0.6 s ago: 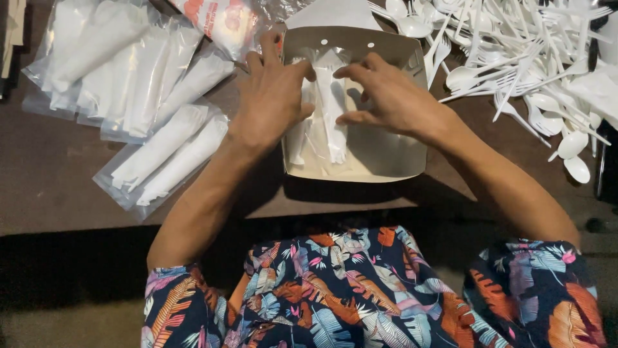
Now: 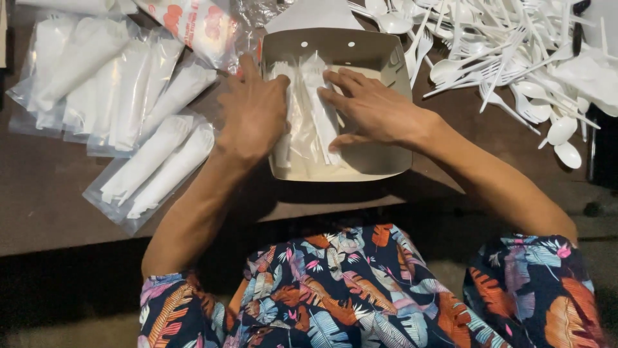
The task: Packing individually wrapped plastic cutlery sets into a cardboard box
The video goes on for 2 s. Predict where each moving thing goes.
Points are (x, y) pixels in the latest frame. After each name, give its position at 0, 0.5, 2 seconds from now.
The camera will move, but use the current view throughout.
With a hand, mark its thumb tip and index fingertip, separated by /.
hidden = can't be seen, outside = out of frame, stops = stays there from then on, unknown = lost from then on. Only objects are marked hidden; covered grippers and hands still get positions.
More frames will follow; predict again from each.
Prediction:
plastic-wrapped white cutlery set: (320, 109) (318, 111) (289, 123)
left hand: (271, 114)/(276, 97) (279, 95)/(281, 93) (43, 39)/(27, 28)
right hand: (334, 149)/(319, 89) (325, 151)/(317, 90) (223, 45)/(232, 34)

